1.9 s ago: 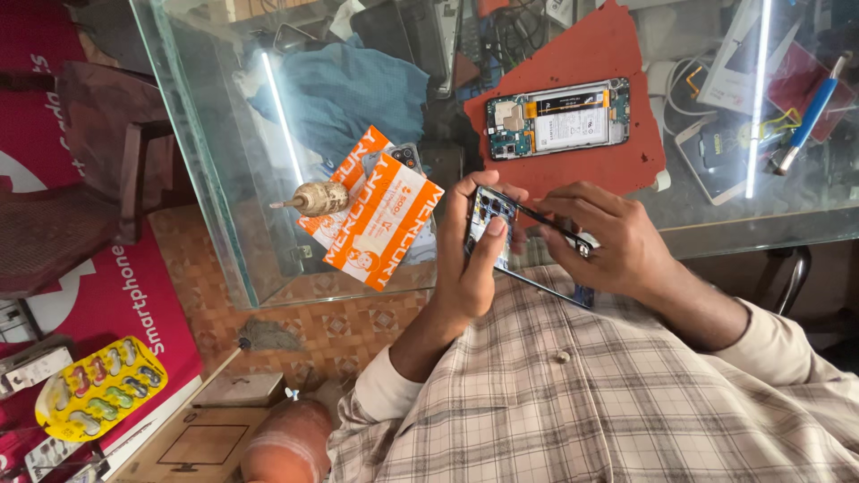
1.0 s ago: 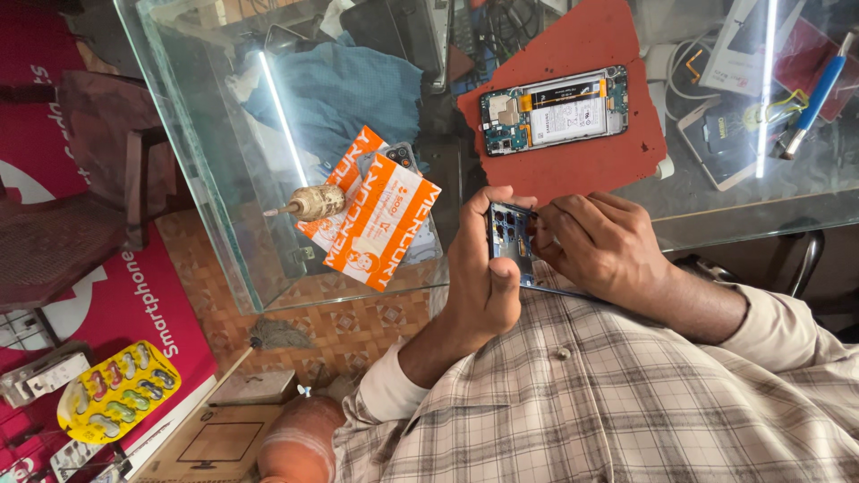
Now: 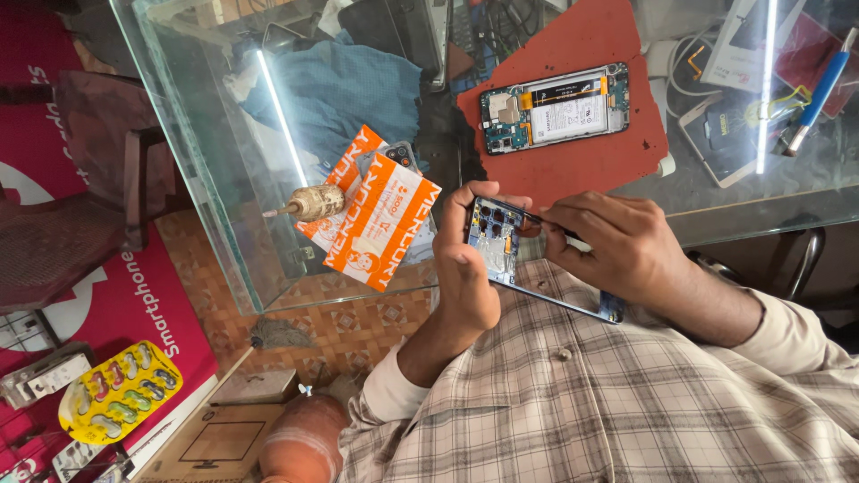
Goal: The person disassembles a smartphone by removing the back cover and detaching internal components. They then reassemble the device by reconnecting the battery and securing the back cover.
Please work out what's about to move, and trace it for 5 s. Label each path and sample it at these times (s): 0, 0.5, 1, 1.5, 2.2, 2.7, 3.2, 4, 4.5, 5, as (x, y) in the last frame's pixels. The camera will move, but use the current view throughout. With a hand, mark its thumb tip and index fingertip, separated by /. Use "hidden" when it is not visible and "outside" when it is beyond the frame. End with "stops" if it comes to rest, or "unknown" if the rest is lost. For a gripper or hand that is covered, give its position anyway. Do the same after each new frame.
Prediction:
left hand: (455, 259)/(496, 188) (496, 284)/(504, 193) (472, 274)/(502, 189) (445, 260)/(485, 188) (447, 268)/(504, 190) (446, 249)/(510, 190) (480, 251)/(513, 184) (478, 240)/(514, 183) (466, 238)/(508, 184) (459, 238)/(505, 183)
right hand: (553, 229)/(551, 213) (547, 239)/(552, 219) (551, 225)/(558, 213) (623, 182)/(630, 173) (577, 233)/(573, 205) (562, 239)/(556, 221) (547, 237)/(558, 215) (565, 217)/(574, 210) (750, 115)/(737, 111) (734, 75)/(719, 68)

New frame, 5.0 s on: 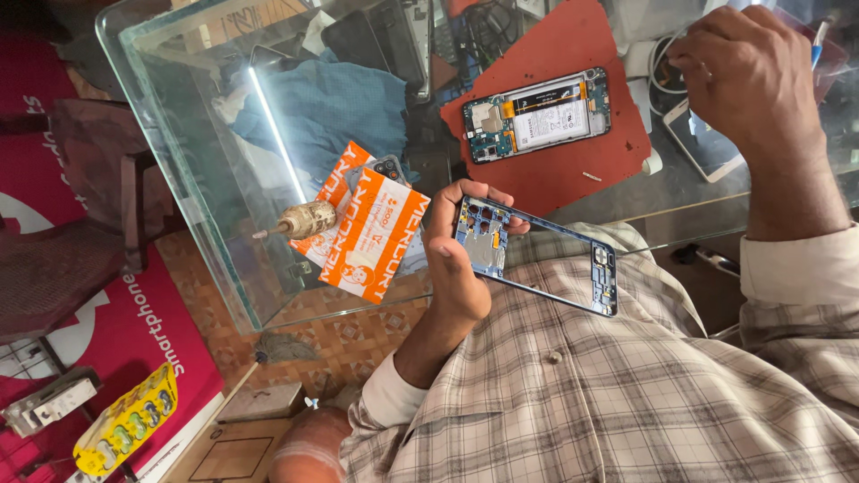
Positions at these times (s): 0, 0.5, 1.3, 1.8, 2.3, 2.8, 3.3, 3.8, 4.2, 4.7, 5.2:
left hand: (439, 249)/(485, 190) (445, 246)/(487, 184) (447, 272)/(490, 189) (467, 281)/(491, 190) (462, 294)/(492, 194) (471, 305)/(500, 199) (465, 306)/(500, 202) (524, 253)/(524, 205) (538, 243)/(536, 231) (528, 235)/(533, 234) (512, 230)/(516, 230)
right hand: (705, 69)/(690, 63) (626, 154)/(635, 145) (549, 224)/(555, 207) (547, 223)/(550, 213) (548, 223)/(553, 213) (545, 228)/(560, 207) (549, 228)/(555, 216) (564, 232)/(560, 218) (558, 243)/(558, 224) (547, 237)/(544, 220) (732, 99)/(729, 96)

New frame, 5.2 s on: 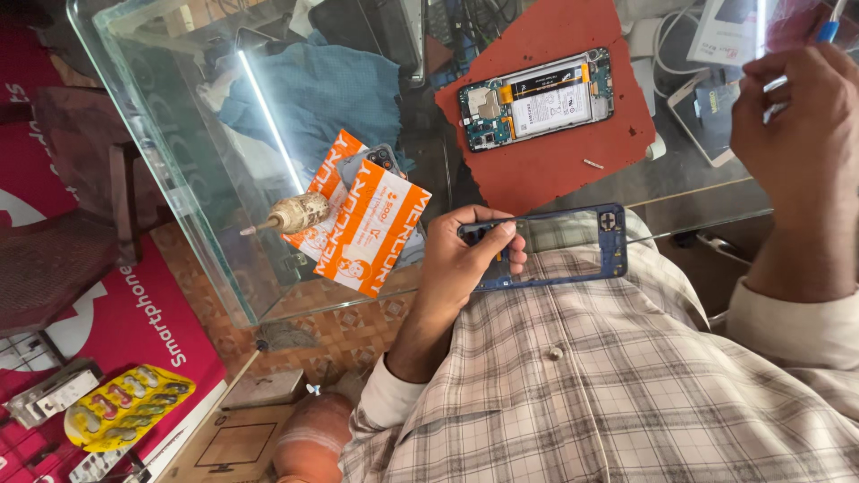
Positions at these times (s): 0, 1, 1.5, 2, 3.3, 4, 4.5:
small silver side button: (593, 164) (621, 160) (532, 232) (531, 232) hidden hidden hidden
left hand: (510, 224)/(515, 223) (517, 225)/(521, 223) (527, 229)/(530, 230) (529, 231)/(532, 229) (528, 234)/(533, 235) (537, 242)/(535, 236) (544, 260)/(535, 247)
right hand: (741, 83)/(739, 80) (624, 163)/(636, 150) (550, 246)/(554, 230) (542, 244)/(552, 227) (557, 249)/(566, 229) (551, 242)/(560, 233) (556, 256)/(564, 246)

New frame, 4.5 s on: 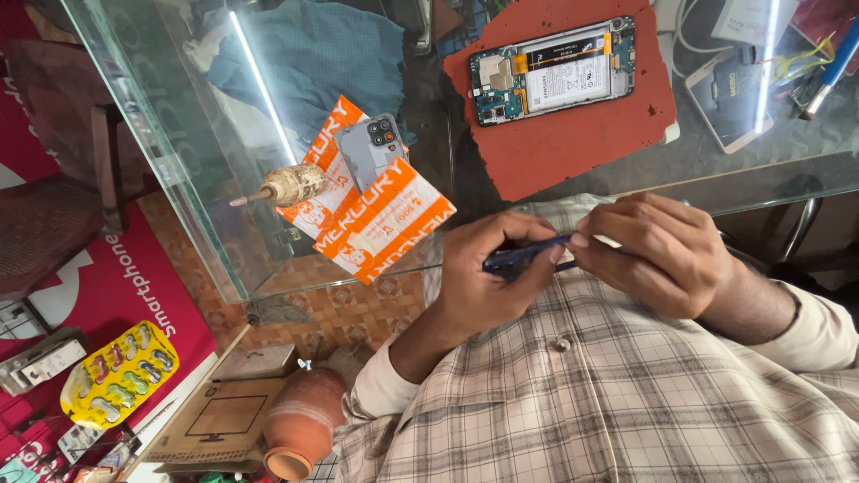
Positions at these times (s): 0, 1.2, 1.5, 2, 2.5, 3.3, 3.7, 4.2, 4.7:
blue phone midframe: (556, 254) (569, 250) (559, 263) (553, 272) (548, 272) (552, 273) (551, 272) (548, 266) (550, 262)
left hand: (556, 250)/(548, 235) (464, 216)/(539, 187) (556, 240)/(557, 202) (556, 237)/(554, 213) (553, 233)/(550, 213) (553, 235)/(552, 212) (551, 231)/(551, 213) (549, 226)/(548, 206) (544, 230)/(544, 209)
right hand: (571, 246)/(581, 236) (578, 215)/(569, 202) (575, 228)/(573, 215) (572, 234)/(579, 221) (568, 236)/(577, 219) (572, 235)/(577, 214) (570, 237)/(577, 223) (558, 246)/(569, 230) (549, 242)/(571, 218)

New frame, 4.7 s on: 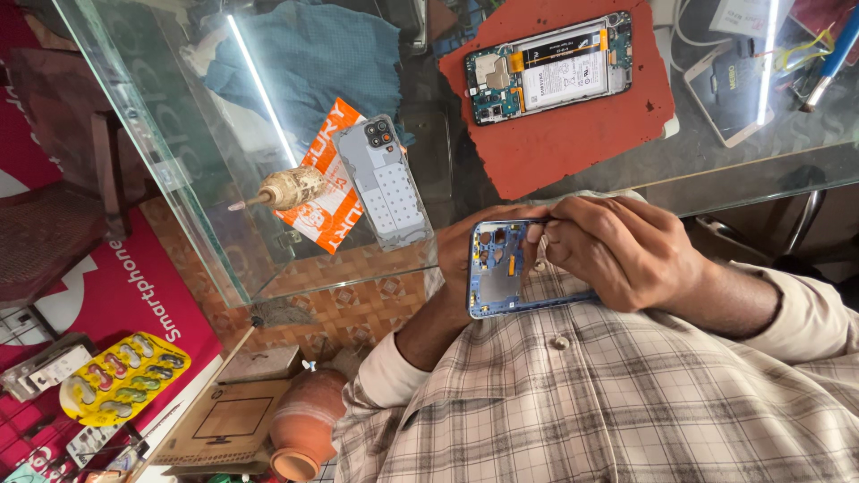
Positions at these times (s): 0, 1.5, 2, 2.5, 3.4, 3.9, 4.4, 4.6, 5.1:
left hand: (539, 232)/(538, 211) (537, 231)/(534, 205) (542, 229)/(541, 208) (543, 240)/(542, 207) (533, 227)/(522, 196) (536, 231)/(534, 214) (532, 216)/(532, 200) (533, 219)/(532, 204) (530, 229)/(531, 213)
right hand: (543, 244)/(564, 220) (557, 219)/(572, 205) (560, 223)/(568, 216) (559, 228)/(573, 215) (553, 239)/(555, 217) (540, 234)/(556, 210) (553, 222)/(563, 211) stops

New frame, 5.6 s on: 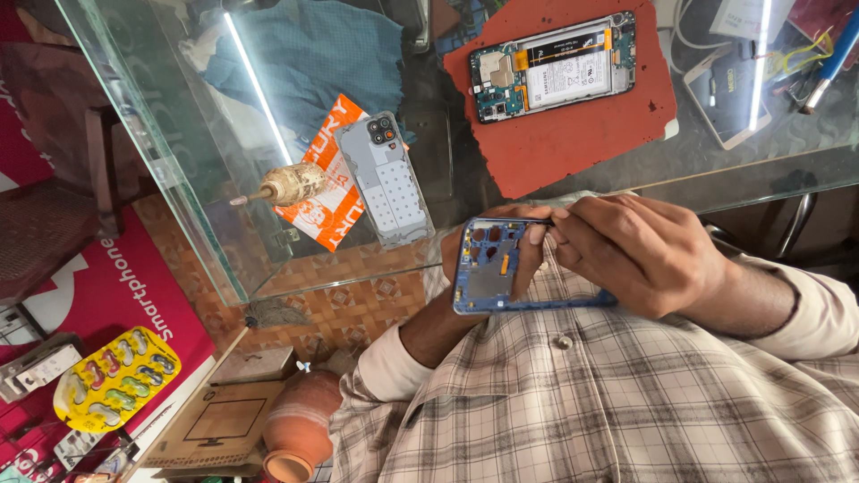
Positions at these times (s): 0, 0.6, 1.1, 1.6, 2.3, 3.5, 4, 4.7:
blue phone midframe: (537, 264) (532, 268) (534, 281) (538, 314) (539, 321) (538, 331) (534, 293) (551, 299)
left hand: (538, 225)/(540, 207) (538, 233)/(544, 215) (554, 255)/(558, 232) (559, 312)/(565, 269) (569, 296)/(564, 292) (573, 319)/(565, 303) (556, 270)/(548, 236) (545, 258)/(542, 225)
right hand: (557, 242)/(571, 213) (556, 246)/(569, 220) (561, 263)/(570, 249) (579, 286)/(590, 293) (574, 309)/(589, 298) (569, 307)/(581, 293) (571, 250)/(585, 239) (574, 256)/(583, 236)

